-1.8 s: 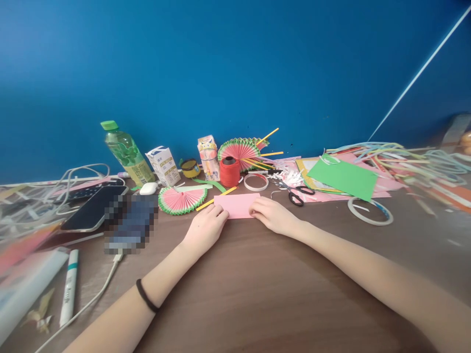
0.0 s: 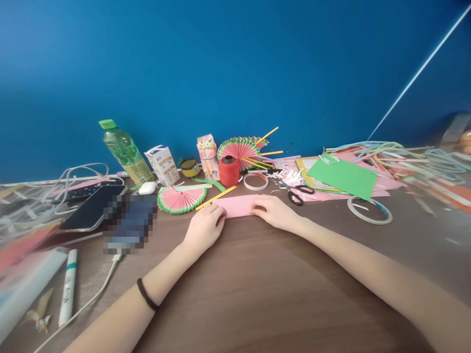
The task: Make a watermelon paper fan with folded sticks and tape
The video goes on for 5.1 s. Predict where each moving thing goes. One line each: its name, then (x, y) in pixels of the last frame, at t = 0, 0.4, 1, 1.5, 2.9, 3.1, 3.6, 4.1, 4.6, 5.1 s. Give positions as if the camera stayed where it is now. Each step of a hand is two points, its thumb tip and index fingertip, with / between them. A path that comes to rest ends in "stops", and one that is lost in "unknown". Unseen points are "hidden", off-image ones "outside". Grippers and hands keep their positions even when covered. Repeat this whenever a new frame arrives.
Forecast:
left hand: (222, 216)/(224, 220) (222, 215)/(222, 219) (219, 215)/(222, 218) (220, 214)/(220, 218) (225, 218)/(234, 217) (229, 222)/(238, 219) (235, 225)/(240, 213) (226, 215)/(231, 216) (223, 215)/(228, 217) (225, 214)/(226, 216)
right hand: (252, 211)/(254, 215) (252, 211)/(255, 213) (251, 210)/(255, 213) (253, 212)/(256, 213) (251, 209)/(254, 210) (249, 210)/(247, 212) (246, 220)/(242, 213) (249, 212)/(245, 213) (249, 211)/(248, 215) (248, 214)/(251, 218)

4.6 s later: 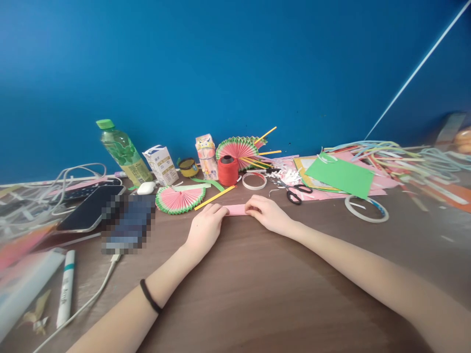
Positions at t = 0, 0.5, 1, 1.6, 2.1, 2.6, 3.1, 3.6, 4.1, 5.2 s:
left hand: (222, 215)/(227, 217) (223, 214)/(225, 216) (219, 216)/(224, 218) (218, 216)/(223, 217) (216, 215)/(222, 218) (218, 220)/(231, 209) (215, 220)/(229, 209) (212, 220)/(224, 212) (232, 226)/(234, 210) (227, 223)/(232, 212)
right hand: (248, 211)/(247, 215) (247, 213)/(250, 217) (247, 210)/(249, 212) (247, 211)/(244, 213) (249, 207)/(248, 211) (252, 210)/(240, 211) (256, 214)/(244, 209) (261, 213)/(247, 210) (257, 219)/(239, 210) (260, 192)/(256, 194)

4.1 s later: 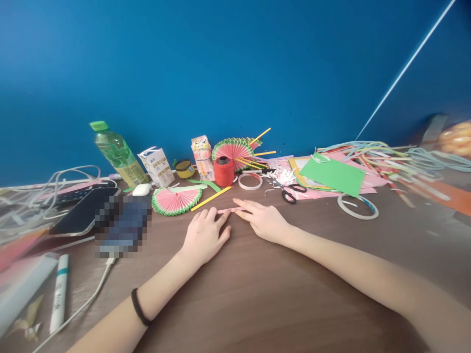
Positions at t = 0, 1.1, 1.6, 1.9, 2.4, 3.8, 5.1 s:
thin white tape roll: (250, 181) (251, 185) (242, 192) (230, 198) (233, 203) (230, 203) (217, 208)
left hand: (228, 226)/(230, 211) (223, 224)/(228, 213) (232, 218)/(235, 208) (231, 217)/(235, 217) (228, 217)/(233, 207) (230, 221)/(235, 220) (211, 207)/(209, 220)
right hand: (253, 218)/(235, 210) (255, 192)/(252, 194) (250, 191)/(250, 193) (245, 195)/(244, 197) (245, 205)/(236, 200) (242, 206)/(245, 198) (242, 211)/(253, 215)

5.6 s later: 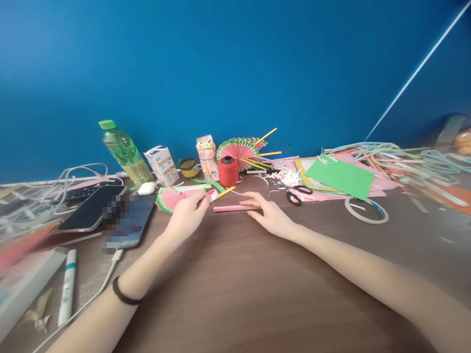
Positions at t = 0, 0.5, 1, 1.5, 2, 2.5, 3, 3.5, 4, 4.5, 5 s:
pink paper sheet: (237, 208) (244, 220) (250, 220) (251, 221) (252, 220) (254, 222) (255, 224) (253, 219) stops
thin white tape roll: (203, 197) (201, 211) (199, 224) stops
strip of white tape: (237, 193) (234, 199) (239, 195) (239, 195) (244, 209) (247, 222) (248, 228) (245, 233) (245, 233) (245, 233) (245, 229)
left hand: (210, 199)/(211, 208) (218, 223)/(215, 226) (236, 237)/(248, 237) (241, 242)/(252, 238) (241, 242)/(256, 236) (243, 242)/(257, 235) (231, 241)/(246, 241) (225, 238)/(242, 237) stops
right hand: (252, 213)/(242, 197) (261, 212)/(244, 202) (262, 210)/(245, 199) (259, 210)/(248, 200) (251, 213)/(261, 213) (252, 218)/(260, 210) (246, 224)/(253, 212) (242, 231)/(251, 219) (244, 230)/(249, 220) stops

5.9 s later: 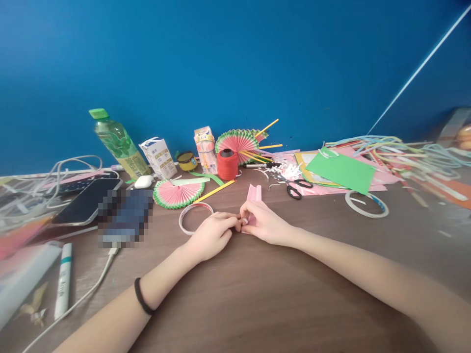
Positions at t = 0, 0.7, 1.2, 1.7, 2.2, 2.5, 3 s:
pink paper sheet: (253, 202) (253, 207) (253, 215) stops
left hand: (225, 230)/(239, 234) (227, 232)/(245, 229) (235, 231)/(252, 232) stops
right hand: (244, 227)/(245, 222) (248, 221)/(242, 216) (247, 211)/(249, 214) (246, 211)/(248, 214) (246, 211)/(248, 214) (246, 210)/(246, 211) (247, 206)/(247, 204)

